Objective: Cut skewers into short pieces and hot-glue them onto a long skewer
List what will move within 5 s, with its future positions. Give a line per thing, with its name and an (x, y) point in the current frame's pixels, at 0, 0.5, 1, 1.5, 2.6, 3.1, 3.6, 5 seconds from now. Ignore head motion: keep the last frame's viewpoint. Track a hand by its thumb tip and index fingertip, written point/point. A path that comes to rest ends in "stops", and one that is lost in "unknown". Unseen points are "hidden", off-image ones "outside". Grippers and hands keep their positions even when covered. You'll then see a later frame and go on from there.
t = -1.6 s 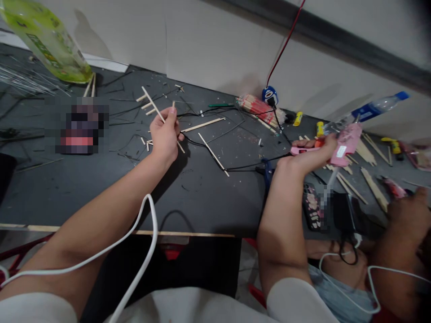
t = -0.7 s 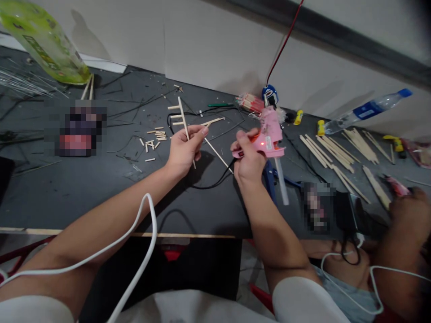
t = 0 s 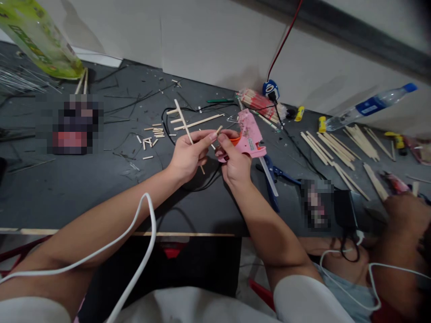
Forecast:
pink hot glue gun: (250, 135) (247, 135) (254, 129) (260, 130) (258, 133) hidden hidden (252, 134)
long skewer with glued rungs: (189, 135) (193, 136) (195, 132) (201, 131) (207, 127) (210, 130) (210, 131) (214, 130)
short skewer piece: (219, 130) (220, 134) (232, 128) (228, 130) (222, 133) hidden hidden (219, 135)
left hand: (220, 135)/(218, 136) (222, 137)/(220, 141) (200, 124)/(204, 137) (205, 122)/(205, 133) (211, 127)/(212, 135) (213, 132)/(213, 142) (214, 132)/(214, 143) (218, 134)/(216, 142)
right hand: (220, 135)/(222, 134) (220, 134)/(221, 134) (230, 127)/(229, 131) (229, 130)/(232, 129) (226, 135)/(227, 133) unknown

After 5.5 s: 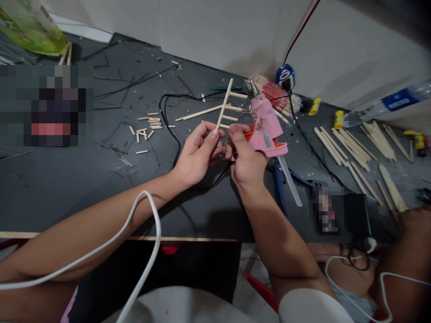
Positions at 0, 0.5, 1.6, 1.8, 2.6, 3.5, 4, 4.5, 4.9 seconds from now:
pink hot glue gun: (265, 126) (261, 125) (261, 126) (262, 126) (259, 125) (258, 126) (256, 128) (257, 127) (260, 125)
long skewer with glued rungs: (220, 121) (217, 122) (217, 123) (218, 123) (219, 123) (214, 125) (215, 128) (212, 126) (213, 124)
right hand: (229, 124)/(227, 130) (230, 123)/(229, 130) (227, 126)/(227, 130) (228, 126)/(227, 131) (227, 126)/(228, 132) (221, 132)/(225, 131) (222, 131)/(222, 138) (223, 130)/(223, 138) (227, 127)/(230, 126)

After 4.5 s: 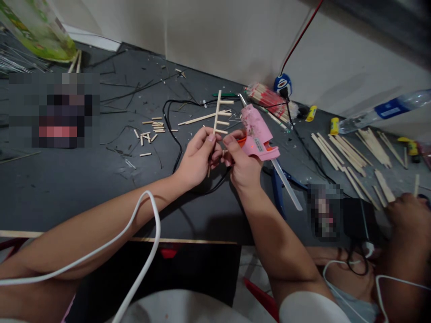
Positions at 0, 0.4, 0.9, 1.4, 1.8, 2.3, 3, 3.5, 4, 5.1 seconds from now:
pink hot glue gun: (257, 134) (259, 132) (248, 133) (254, 134) (253, 133) (256, 131) (268, 128) (289, 127) (284, 126) hidden
long skewer with glued rungs: (214, 132) (215, 130) (215, 127) (216, 127) (213, 129) (212, 129) (209, 125) (209, 126) (205, 125) (215, 124)
short skewer piece: (222, 132) (221, 129) (222, 129) (222, 130) (216, 128) (213, 127) hidden hidden hidden (220, 124)
left hand: (223, 130)/(219, 141) (221, 129)/(221, 139) (222, 129)/(215, 144) (222, 128)/(217, 143) (218, 126)/(215, 142) (216, 126)/(213, 141) (216, 122)/(210, 137) (220, 138)/(212, 139) (217, 136)/(207, 138) (219, 128)/(220, 141)
right hand: (225, 136)/(224, 143) (229, 133)/(231, 132) (217, 140)/(222, 132) (225, 134)/(225, 139) (227, 133)/(225, 141) (230, 131)/(229, 140) (241, 125)/(241, 131) (273, 115)/(264, 125) (260, 119)/(262, 123) unknown

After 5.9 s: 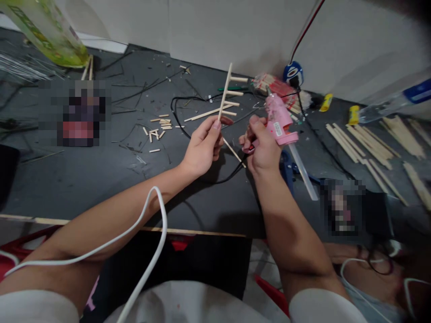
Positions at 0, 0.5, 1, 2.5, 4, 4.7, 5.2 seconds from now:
pink hot glue gun: (279, 120) (275, 119) (272, 119) (270, 120) (277, 117) (260, 124) (258, 126)
long skewer with glued rungs: (221, 111) (178, 85) (137, 118) (224, 120) (204, 109) (195, 108) (198, 107)
short skewer piece: (229, 113) (188, 84) (146, 120) (226, 111) (206, 101) (201, 100) (198, 99)
short skewer piece: hidden hidden (153, 138) (238, 131) (226, 117) (221, 111) (223, 113)
left hand: (227, 118)/(229, 127) (198, 113)/(190, 111) (156, 141)/(150, 136) (238, 128)/(230, 140) (230, 114)/(224, 120) (219, 111)/(218, 112) (222, 114)/(222, 116)
right hand: (251, 114)/(253, 129) (251, 115)/(254, 125) (252, 114)/(256, 122) (238, 130)/(235, 126) (260, 117)/(252, 125) (242, 126)/(240, 137) (239, 129)/(237, 141)

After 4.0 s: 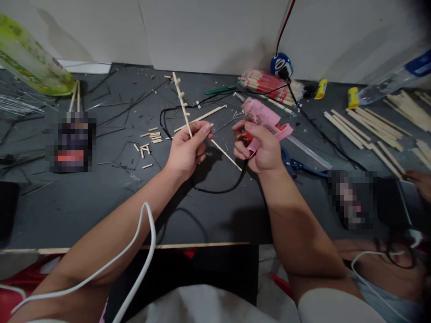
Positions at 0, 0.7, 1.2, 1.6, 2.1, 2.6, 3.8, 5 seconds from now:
pink hot glue gun: (263, 120) (247, 128) (245, 130) (242, 131) (244, 130) (252, 125) (251, 127) (244, 129)
short skewer piece: (188, 114) (184, 112) (181, 112) (181, 109) (179, 109) (182, 110) hidden hidden
short skewer piece: (211, 127) (206, 119) (209, 121) (207, 121) (205, 120) (207, 120) (215, 127) (218, 129)
left hand: (213, 123)/(210, 128) (204, 120)/(204, 121) (207, 123)/(208, 124) (207, 121)/(208, 123) (206, 121)/(206, 123) (207, 122)/(208, 124) (216, 128)/(216, 133) (219, 133)/(219, 139)
right hand: (244, 123)/(239, 130) (228, 133)/(229, 143) (226, 136)/(227, 147) (224, 137)/(224, 148) (224, 137)/(225, 147) (230, 130)/(232, 140) (220, 136)/(225, 128) (214, 141)/(220, 132)

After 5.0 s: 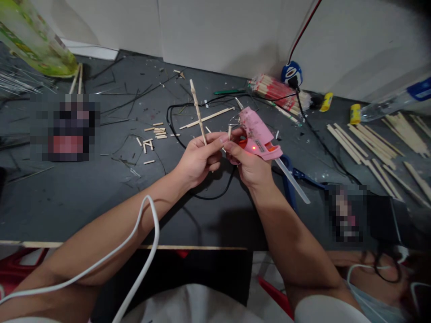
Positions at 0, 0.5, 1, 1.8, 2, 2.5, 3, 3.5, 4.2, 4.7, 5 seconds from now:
pink hot glue gun: (257, 134) (262, 135) (269, 131) (266, 134) (266, 133) (263, 132) (264, 133) (262, 132) stops
long skewer with glued rungs: (201, 127) (202, 127) (209, 128) (216, 125) (221, 124) (225, 124) stops
short skewer piece: hidden hidden (214, 122) (223, 122) (229, 124) (234, 125) stops
left hand: (232, 136)/(229, 141) (233, 137)/(232, 141) (236, 150)/(228, 151) (224, 134)/(222, 147) (227, 133)/(226, 149) (231, 135)/(228, 149) stops
right hand: (224, 143)/(230, 134) (232, 135)/(232, 135) (244, 127)/(245, 140) (241, 131)/(240, 146) (242, 128)/(242, 142) (242, 128)/(239, 140) (241, 128)/(238, 142) (239, 129)/(236, 142) (243, 126)/(237, 143) (232, 134)/(235, 142) (232, 134)/(235, 143)

